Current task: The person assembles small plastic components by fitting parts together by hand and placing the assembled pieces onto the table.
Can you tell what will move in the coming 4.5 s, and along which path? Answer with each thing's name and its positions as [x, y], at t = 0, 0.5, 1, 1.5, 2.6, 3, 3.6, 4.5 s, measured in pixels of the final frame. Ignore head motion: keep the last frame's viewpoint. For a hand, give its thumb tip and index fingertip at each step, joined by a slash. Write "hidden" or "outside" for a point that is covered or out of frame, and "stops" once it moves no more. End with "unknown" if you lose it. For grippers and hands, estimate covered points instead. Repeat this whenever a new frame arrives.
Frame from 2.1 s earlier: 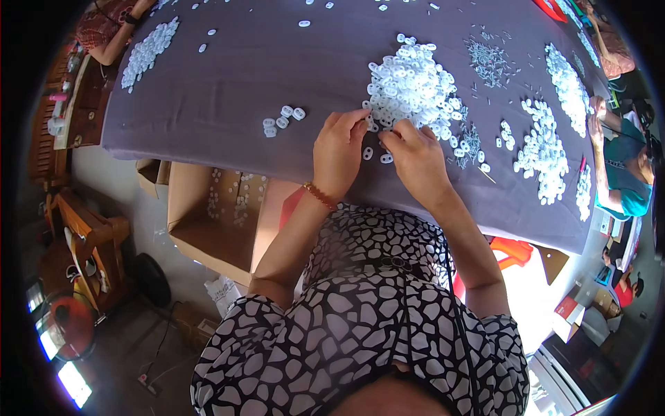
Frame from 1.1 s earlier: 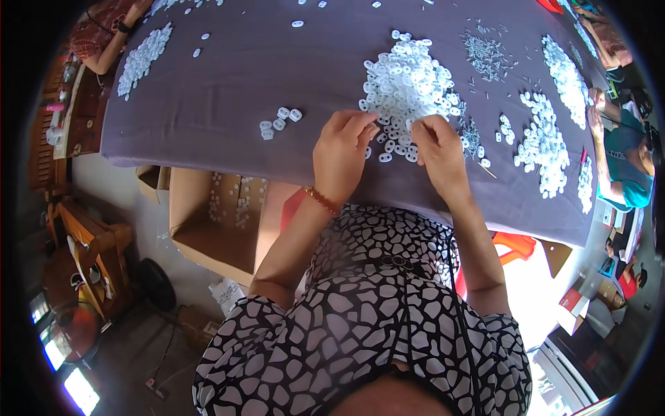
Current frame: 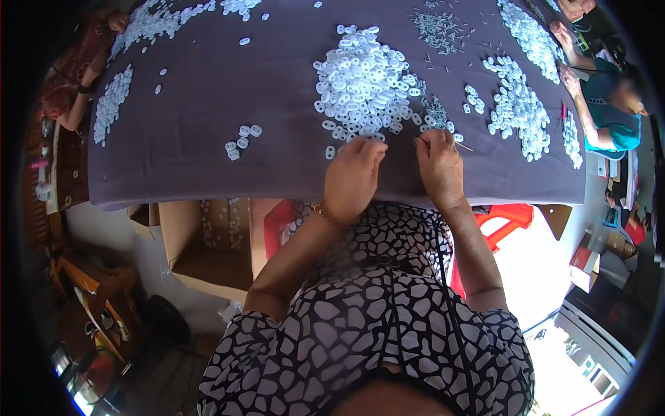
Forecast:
white oval plastic base piece: hidden hidden [388, 158] [394, 152] [399, 146] stops
left hand: [382, 156]/[384, 151] [382, 152]/[384, 147] [385, 152]/[391, 147] [390, 148]/[396, 149] [392, 139]/[397, 139] [395, 142]/[400, 135] [394, 145]/[397, 135] [392, 149]/[394, 138]
right hand: [420, 140]/[426, 138] [421, 140]/[426, 140] [428, 138]/[434, 137] [435, 128]/[432, 124] [438, 127]/[433, 130] [423, 132]/[416, 133] [415, 134]/[409, 138] [406, 138]/[401, 143]

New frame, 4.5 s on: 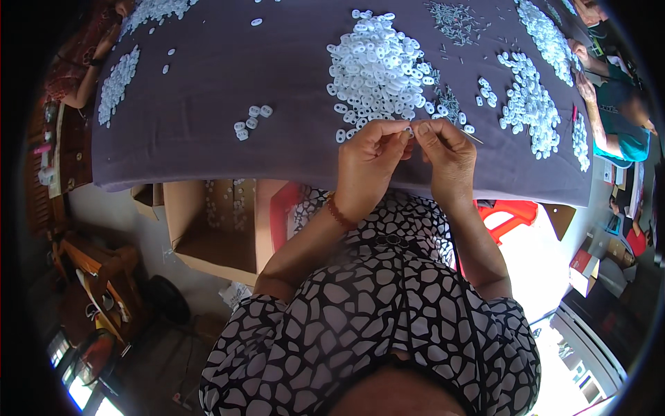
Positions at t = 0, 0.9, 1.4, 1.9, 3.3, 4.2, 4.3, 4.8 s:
white oval plastic base piece: [408, 131] [407, 137] [406, 138] [394, 150] [355, 127] [390, 131] stops
small metal pin: [412, 128] [410, 134] [409, 136] [397, 148] hidden [396, 127] stops
white oval plastic cover piece: hidden hidden hidden hidden [391, 116] [427, 124] [427, 125] [423, 134]
left hand: [404, 137]/[407, 125] [402, 140]/[405, 130] [400, 137]/[404, 131] [388, 150]/[392, 144] [351, 128]/[352, 123] [386, 132]/[387, 125] stops
right hand: [419, 126]/[413, 131] [416, 136]/[415, 136] [419, 137]/[412, 134] [407, 146]/[404, 143] [393, 120]/[392, 113] [439, 132]/[419, 109] [437, 133]/[419, 113] [426, 133]/[420, 123]

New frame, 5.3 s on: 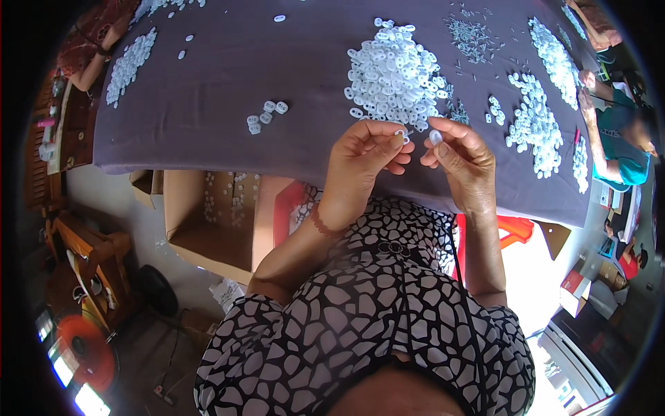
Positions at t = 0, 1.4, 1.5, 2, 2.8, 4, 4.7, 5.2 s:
white oval plastic base piece: [402, 136] [411, 148] [412, 147] [417, 147] [421, 140] [423, 138] [415, 144] [412, 142]
white oval plastic cover piece: [435, 137] [424, 141] [425, 140] [428, 137] [424, 137] [423, 136] [415, 143] [412, 142]
left hand: [397, 136]/[401, 130] [409, 151]/[408, 140] [409, 150]/[408, 139] [413, 144]/[412, 140] [409, 137]/[413, 136] [414, 144]/[422, 122] [406, 153]/[403, 131] [401, 148]/[402, 131]
right hand: [439, 145]/[433, 124] [425, 153]/[423, 128] [427, 149]/[424, 126] [427, 147]/[428, 124] [415, 154]/[423, 123] [421, 151]/[430, 126] [413, 152]/[419, 128] [411, 149]/[414, 128]

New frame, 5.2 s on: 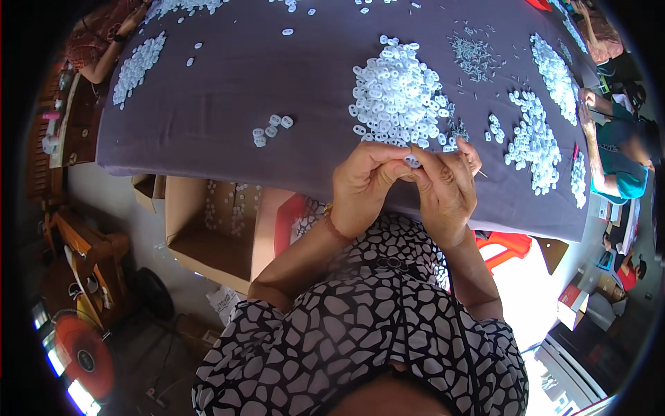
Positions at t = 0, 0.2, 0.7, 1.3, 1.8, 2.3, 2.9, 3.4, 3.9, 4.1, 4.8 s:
white oval plastic base piece: [412, 161] [406, 151] [406, 158] [397, 151] [401, 153] [402, 154] [396, 150] [329, 131] [280, 119] [262, 116] [262, 116]
white oval plastic cover piece: [412, 161] [406, 151] [406, 158] [397, 151] [401, 152] [402, 153] [396, 150] [329, 131] [280, 119] [262, 116] [262, 116]
left hand: [401, 167]/[403, 150] [397, 156]/[401, 138] [400, 165]/[404, 145] [388, 156]/[391, 141] [396, 159]/[397, 140] [395, 158]/[396, 140] [389, 156]/[391, 142] [303, 120]/[301, 114] [287, 116]/[288, 104] [354, 136]/[354, 130] [363, 140]/[361, 137]
right hand: [412, 167]/[415, 147] [413, 160]/[416, 137] [403, 165]/[416, 146] [401, 159]/[406, 136] [406, 157]/[409, 142] [408, 157]/[408, 142] [405, 153]/[404, 139] [416, 163]/[408, 151] [417, 169]/[411, 160] [418, 173]/[409, 161] [377, 141]/[378, 138]

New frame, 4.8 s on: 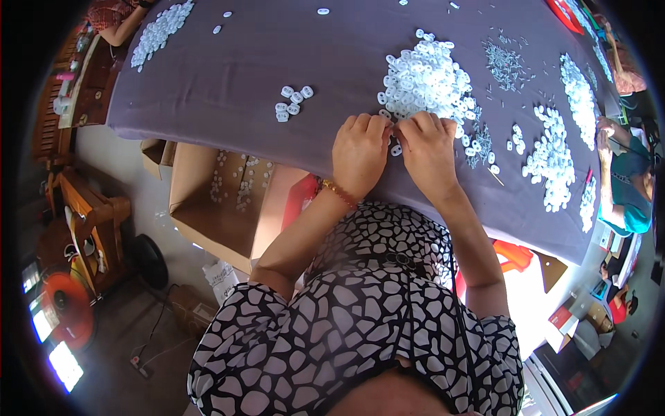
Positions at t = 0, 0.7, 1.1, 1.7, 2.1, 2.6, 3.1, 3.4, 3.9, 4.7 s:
white oval plastic base piece: hidden [386, 128] [400, 145] [420, 172] [421, 171] [428, 163] [446, 143] [448, 143] [454, 142] [448, 146]
left hand: [387, 129]/[386, 127] [380, 133]/[378, 126] [399, 141]/[397, 129] [421, 167]/[417, 165] [419, 166]/[415, 162] [424, 158]/[429, 149] [439, 140]/[449, 132] [442, 136]/[450, 138] [450, 142]/[454, 138] [445, 150]/[447, 142]
right hand: [401, 133]/[402, 130] [401, 133]/[406, 129] [430, 144]/[436, 141] [462, 158]/[465, 157] [457, 154]/[462, 155] [448, 160]/[454, 154] [464, 150]/[460, 138] [469, 150]/[469, 135] [467, 150]/[476, 123] [458, 151]/[465, 131]

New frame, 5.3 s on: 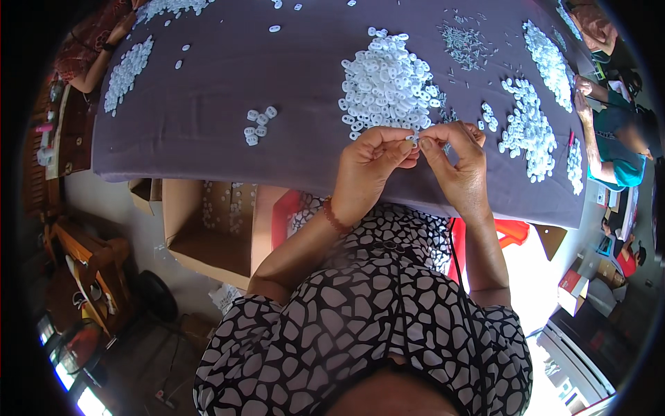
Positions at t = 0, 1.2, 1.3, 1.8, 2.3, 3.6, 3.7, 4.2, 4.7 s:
white oval plastic base piece: [412, 140] [408, 145] [408, 145] [355, 128] [335, 115] [386, 123] [384, 124] [387, 127] [391, 129]
white oval plastic cover piece: hidden hidden hidden hidden hidden [414, 120] [417, 121] [428, 128] [423, 128]
left hand: [407, 143]/[411, 134] [403, 146]/[408, 140] [402, 147]/[408, 142] [352, 128]/[353, 123] [333, 115]/[334, 112] [380, 124]/[387, 115] [380, 125]/[386, 116] [384, 126]/[390, 120] [387, 128]/[394, 121]
right hand: [425, 142]/[426, 140] [418, 146]/[418, 147] [417, 146]/[417, 147] [406, 118]/[401, 106] [381, 114]/[373, 104] [422, 125]/[411, 106] [426, 126]/[413, 108] [437, 130]/[428, 118] [429, 130]/[421, 118]

